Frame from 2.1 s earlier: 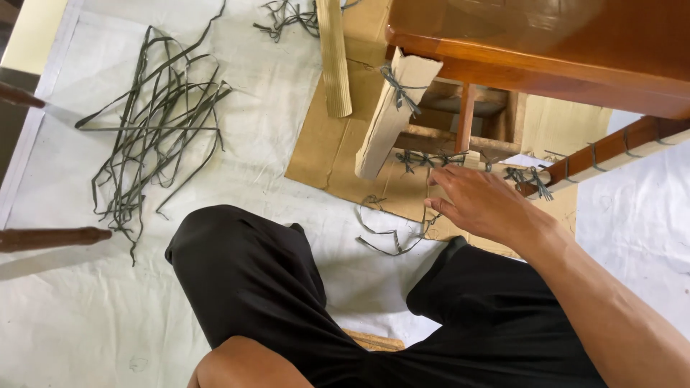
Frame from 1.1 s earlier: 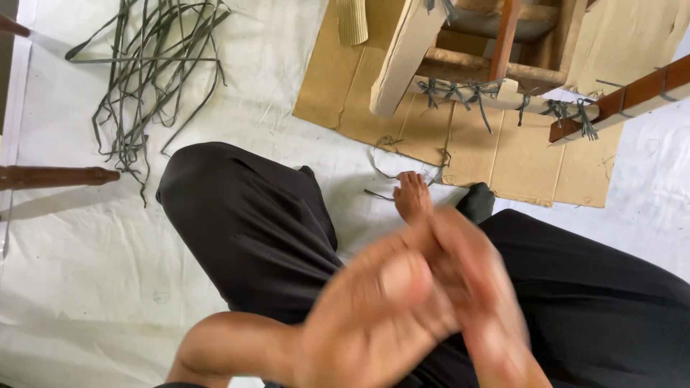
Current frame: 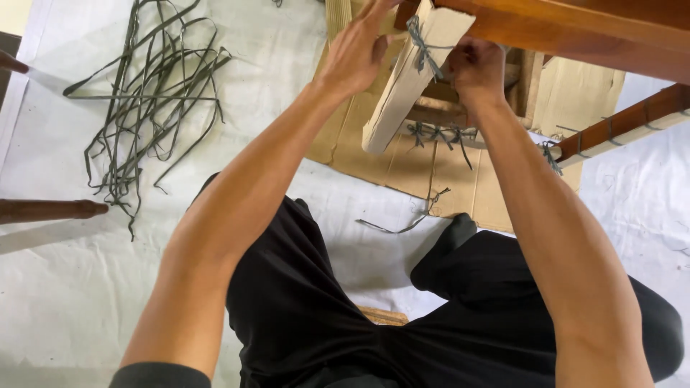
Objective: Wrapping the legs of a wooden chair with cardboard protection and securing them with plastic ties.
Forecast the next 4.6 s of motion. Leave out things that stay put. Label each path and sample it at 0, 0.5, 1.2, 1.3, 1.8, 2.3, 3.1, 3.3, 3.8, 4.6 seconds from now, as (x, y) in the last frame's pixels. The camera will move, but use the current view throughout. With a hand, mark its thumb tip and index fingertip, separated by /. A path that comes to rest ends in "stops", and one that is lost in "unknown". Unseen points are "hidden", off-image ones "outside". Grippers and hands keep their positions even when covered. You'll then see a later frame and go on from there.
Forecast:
short dark plastic tie: hidden (399, 44) (407, 20) (405, 16) (399, 10) (396, 18) (391, 29) (390, 24) (402, 25) (404, 33)
left hand: (383, 38)/(394, 1) (385, 46)/(387, 44) (378, 47)/(369, 56) (378, 48)/(369, 56) (382, 63)/(377, 67) (404, 59)/(397, 63) (383, 50)/(380, 64) (391, 49)/(388, 70) (380, 29)/(381, 39) (375, 24)/(375, 36)
right hand: (452, 51)/(450, 44) (445, 62)/(438, 67) (423, 73)/(426, 72) (417, 74)/(420, 71) (408, 56)/(413, 46) (402, 64)/(397, 53) (398, 63)/(400, 57) (397, 63)/(398, 56) (419, 70)/(418, 76) (406, 66)/(423, 59)

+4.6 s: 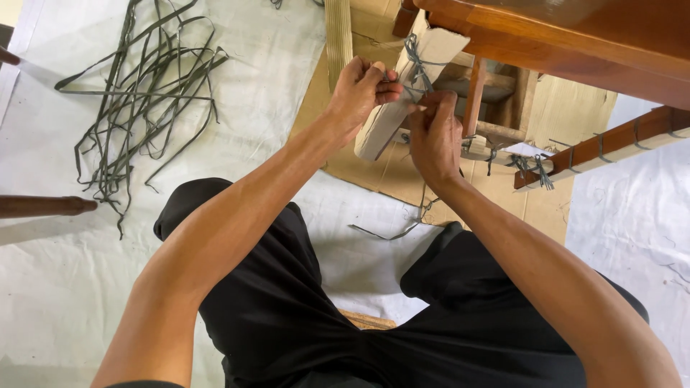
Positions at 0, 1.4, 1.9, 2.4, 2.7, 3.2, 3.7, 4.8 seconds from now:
left hand: (380, 60)/(380, 71) (389, 76)/(385, 68) (390, 82)/(387, 87) (395, 85)/(393, 100) (398, 90)/(395, 99) (394, 89)/(390, 97) (392, 90)/(386, 88) (388, 86)/(388, 85)
right hand: (412, 106)/(430, 100) (427, 102)/(426, 116) (417, 101)/(415, 108) (389, 106)/(384, 119) (397, 103)/(396, 115) (400, 105)/(395, 108) (407, 100)/(399, 110) (415, 102)/(414, 113)

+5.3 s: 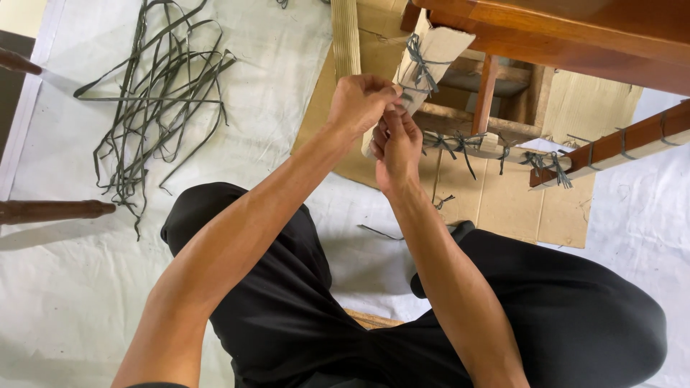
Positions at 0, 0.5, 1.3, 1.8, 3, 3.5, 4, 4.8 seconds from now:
short dark plastic tie: (399, 238) (399, 238) (399, 238) (399, 238) (415, 102) (389, 99) (391, 136) (386, 140)
left hand: (396, 89)/(394, 94) (393, 91)/(390, 92) (390, 87)/(389, 85) (389, 72)/(380, 71) (380, 92)/(392, 77) (348, 84)/(352, 90) (358, 124)/(363, 131) (389, 134)/(385, 136)
right hand: (392, 106)/(388, 116) (410, 101)/(402, 106) (419, 96)/(409, 107) (408, 188)/(412, 184) (425, 94)/(419, 92) (434, 135)/(433, 133) (404, 139)/(404, 133) (392, 135)/(389, 124)

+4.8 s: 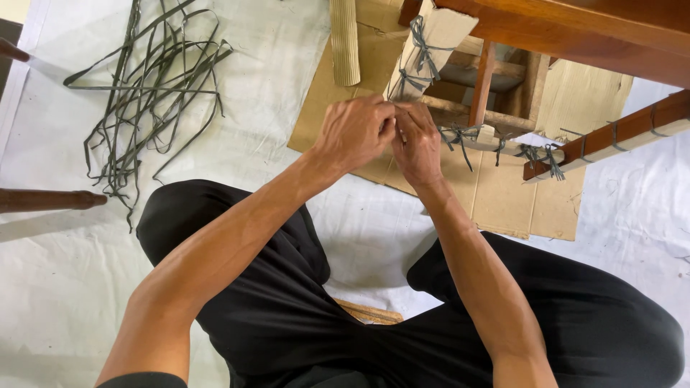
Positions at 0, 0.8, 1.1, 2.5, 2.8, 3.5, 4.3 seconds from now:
short dark plastic tie: (394, 114) (394, 113) (392, 108) (400, 100) (399, 99) (396, 102) (395, 103)
left hand: (391, 119)/(387, 121) (390, 104)/(391, 118) (391, 100)/(389, 115) (377, 86)/(375, 85) (385, 99)/(382, 100) (389, 100)/(389, 111) (386, 100)/(386, 114)
right hand: (394, 120)/(391, 109) (401, 117)/(400, 109) (399, 118)/(399, 110) (405, 111)/(407, 115) (400, 109)/(399, 117) (385, 116)/(377, 123) (383, 119)/(378, 122)

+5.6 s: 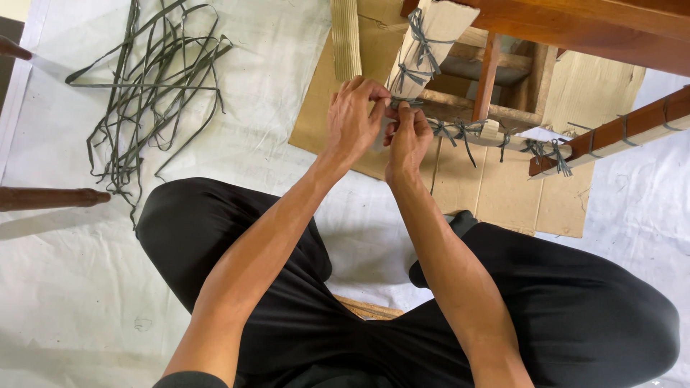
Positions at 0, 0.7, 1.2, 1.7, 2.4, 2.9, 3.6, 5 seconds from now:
short dark plastic tie: (397, 101) (386, 98) (378, 145) stops
small bunch of dark plastic ties: hidden hidden hidden hidden (296, 44) (322, 58) (249, 110) (354, 241)
left hand: (385, 101)/(385, 99) (377, 96)/(377, 87) (250, 74)/(246, 62) (266, 193)/(235, 152) (271, 232)/(241, 193) (272, 236)/(243, 197) (275, 238)/(245, 199) (230, 145)/(222, 114)
right hand: (405, 102)/(395, 115) (411, 125)/(402, 128) (347, 207)/(348, 202) (313, 112)/(323, 90) (284, 51)/(286, 19) (313, 74)/(329, 53) (252, 119)/(258, 122) (374, 227)/(378, 236)

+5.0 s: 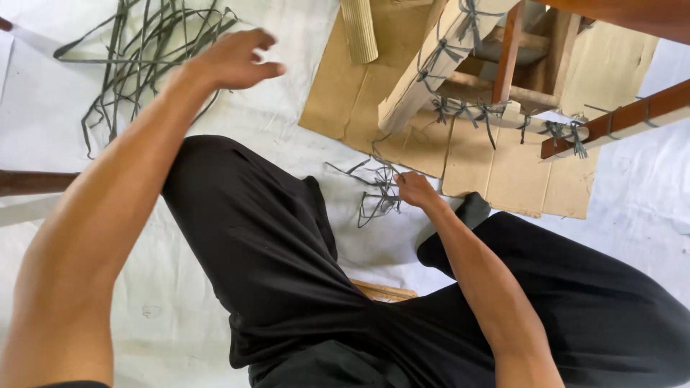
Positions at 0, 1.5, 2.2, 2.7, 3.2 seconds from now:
small bunch of dark plastic ties: (377, 188) (395, 177) stops
short dark plastic tie: hidden (415, 118) (425, 70) (396, 69) (388, 83)
left hand: (284, 73)/(274, 47) (398, 118)/(385, 129) (401, 59)/(400, 65) (385, 74)/(375, 82) (366, 99)/(366, 104)
right hand: (395, 176)/(397, 186) (451, 119)/(449, 128) (447, 72)/(443, 73) (421, 110)/(415, 100) (411, 100)/(412, 98)

